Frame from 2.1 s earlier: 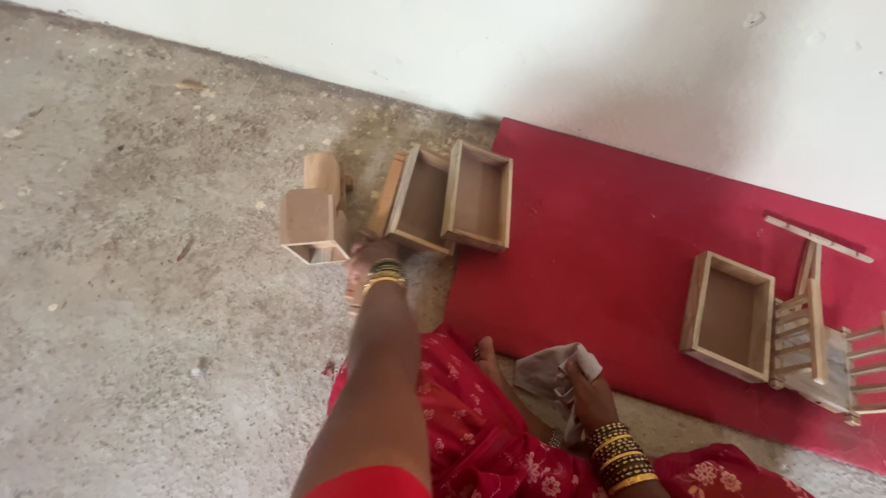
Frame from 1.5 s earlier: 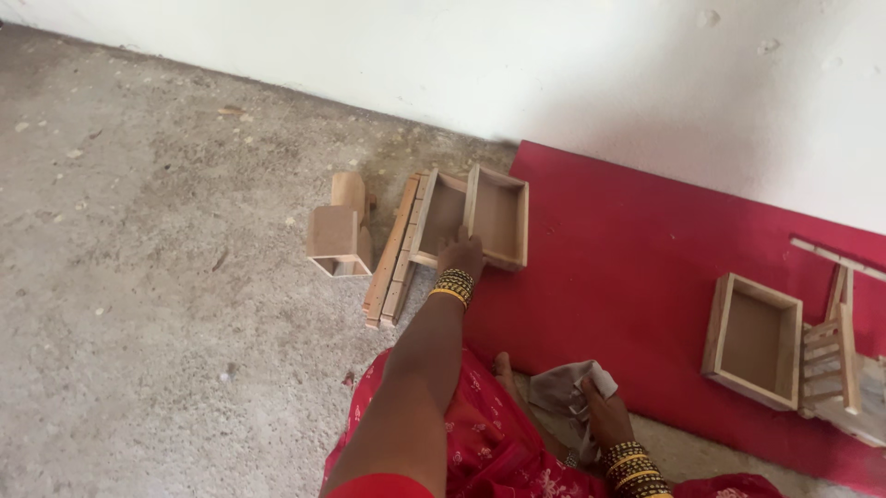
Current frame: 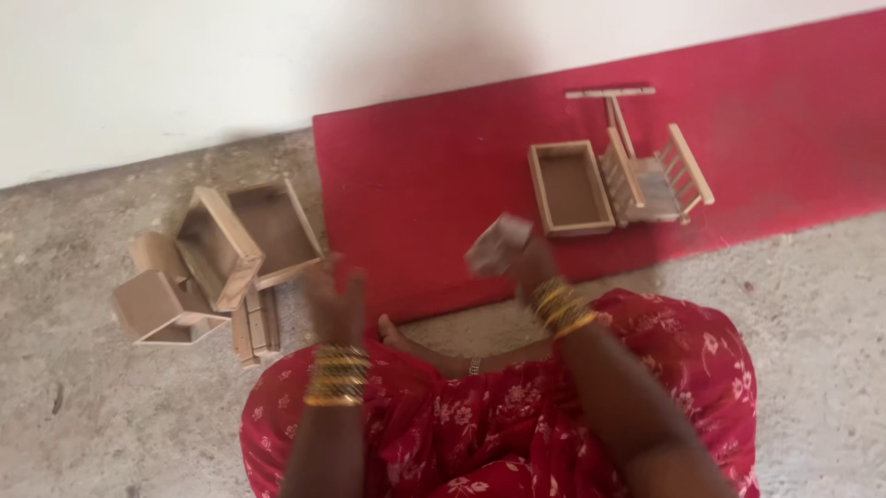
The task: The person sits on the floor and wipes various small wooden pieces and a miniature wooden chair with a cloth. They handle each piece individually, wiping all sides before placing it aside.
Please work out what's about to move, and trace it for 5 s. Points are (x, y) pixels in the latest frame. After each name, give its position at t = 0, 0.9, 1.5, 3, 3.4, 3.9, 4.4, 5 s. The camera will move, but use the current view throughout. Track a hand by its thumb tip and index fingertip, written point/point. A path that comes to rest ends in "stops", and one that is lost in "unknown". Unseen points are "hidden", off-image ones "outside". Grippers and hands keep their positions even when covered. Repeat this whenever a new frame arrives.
grey wiping cloth: (498, 245) (578, 213) (489, 245) (456, 283) (465, 241) (487, 265) (539, 204) (616, 191)
shallow wooden tray: (570, 187) (527, 189) (462, 268) (466, 247) (491, 251) (461, 229) (469, 246) (518, 244)
left hand: (355, 268)/(342, 260) (427, 277)/(419, 270) (409, 263)/(420, 288) (395, 256)/(426, 251) (421, 248)/(459, 238) (402, 249)/(434, 225) (408, 248)/(444, 229) (417, 246)/(447, 232)
right hand: (502, 239)/(496, 235) (565, 205)/(556, 208) (475, 249)/(474, 238) (455, 307)/(445, 281) (460, 269)/(455, 235) (490, 302)/(480, 277) (534, 210)/(545, 178) (597, 186)/(584, 183)

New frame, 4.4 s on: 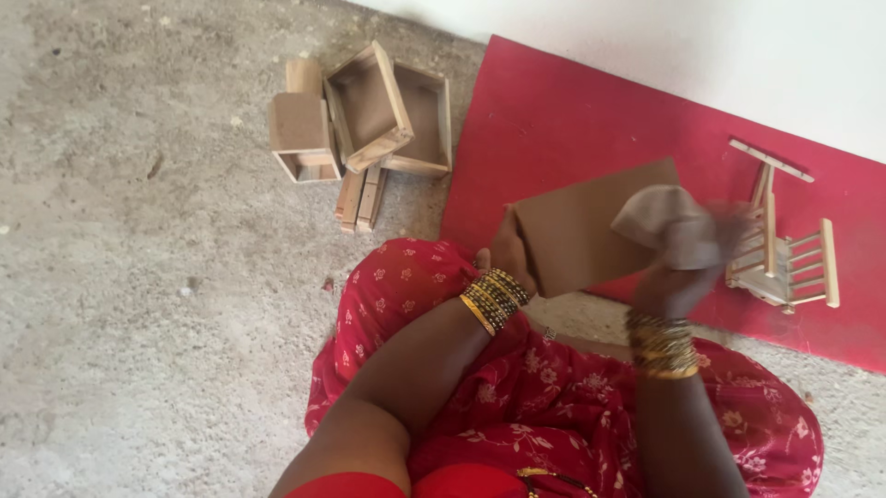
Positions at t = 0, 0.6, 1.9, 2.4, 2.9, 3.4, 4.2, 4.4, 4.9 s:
grey wiping cloth: (667, 225) (729, 252) (635, 277) (738, 271) (640, 243) (569, 264) (575, 233) (575, 263) (602, 230)
miniature wooden chair-like cart: (779, 266) (779, 266) (779, 266) (752, 258) (686, 241) (526, 244) (536, 254) (543, 255) (594, 264)
shallow wooden tray: (595, 228) (628, 251) (365, 91) (370, 90) (370, 101) stops
left hand: (515, 202)/(555, 203) (519, 206)/(552, 208) (389, 136)/(366, 120) (375, 139)/(351, 115) (408, 176)/(399, 162) (494, 277)/(489, 255) (481, 272)/(487, 235) (495, 272)/(502, 239) (529, 295)/(553, 257)
right hand: (662, 228)/(686, 206) (715, 239)/(698, 230) (659, 263)/(640, 263) (731, 261)/(727, 264) (628, 227)/(625, 225) (579, 265)/(573, 263) (563, 268)/(570, 227) (562, 295)/(569, 256) (580, 254)/(601, 212)

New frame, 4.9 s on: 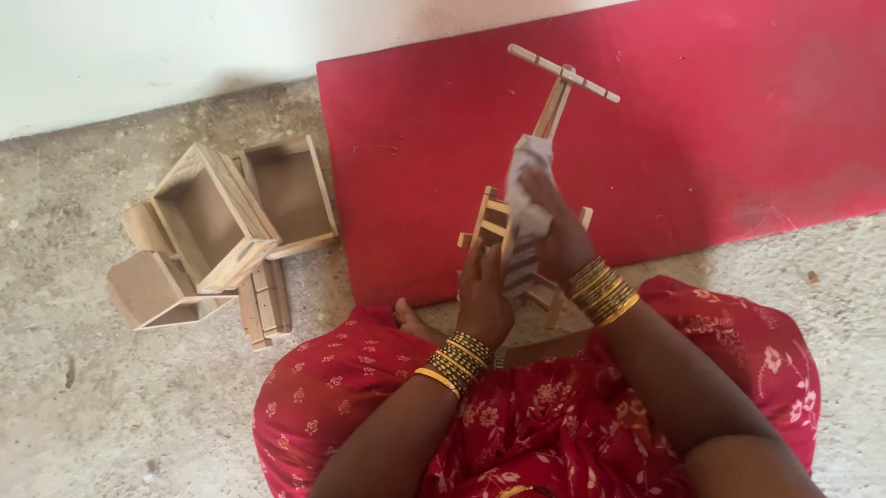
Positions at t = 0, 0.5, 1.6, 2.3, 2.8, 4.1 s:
grey wiping cloth: (526, 201) (520, 250) (606, 192) (683, 209) (733, 221) (566, 198)
miniature wooden chair-like cart: (526, 249) (519, 247) (513, 245) (531, 225) (721, 145) (726, 159)
left hand: (493, 293)/(496, 246) (489, 286)/(483, 240) (479, 274)/(468, 234) (492, 273)/(469, 234) (501, 319)/(487, 278) (516, 244)/(495, 212)
right hand: (517, 235)/(517, 184) (504, 332)/(493, 298) (597, 222)/(596, 209) (573, 248)/(577, 232) (759, 163)/(779, 167) (549, 230)/(549, 204)

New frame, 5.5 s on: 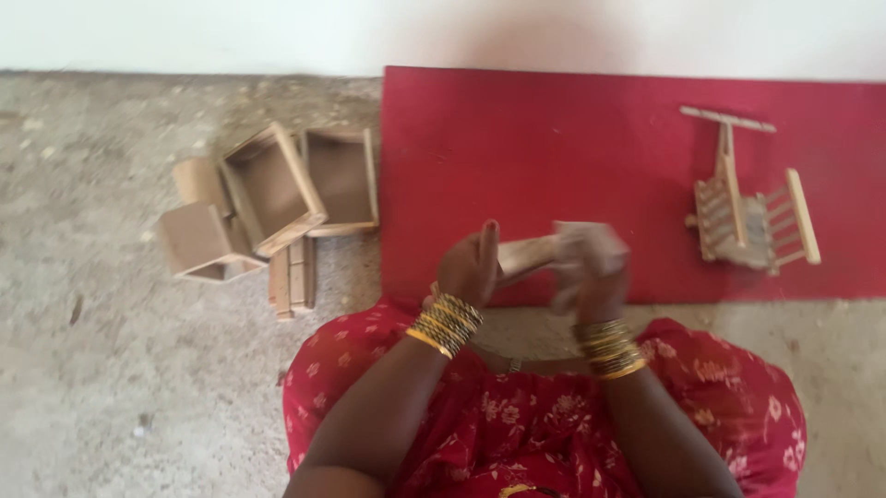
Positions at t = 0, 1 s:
left hand: (486, 224)/(490, 260) (472, 222)/(470, 266)
right hand: (575, 243)/(569, 247) (565, 242)/(561, 227)

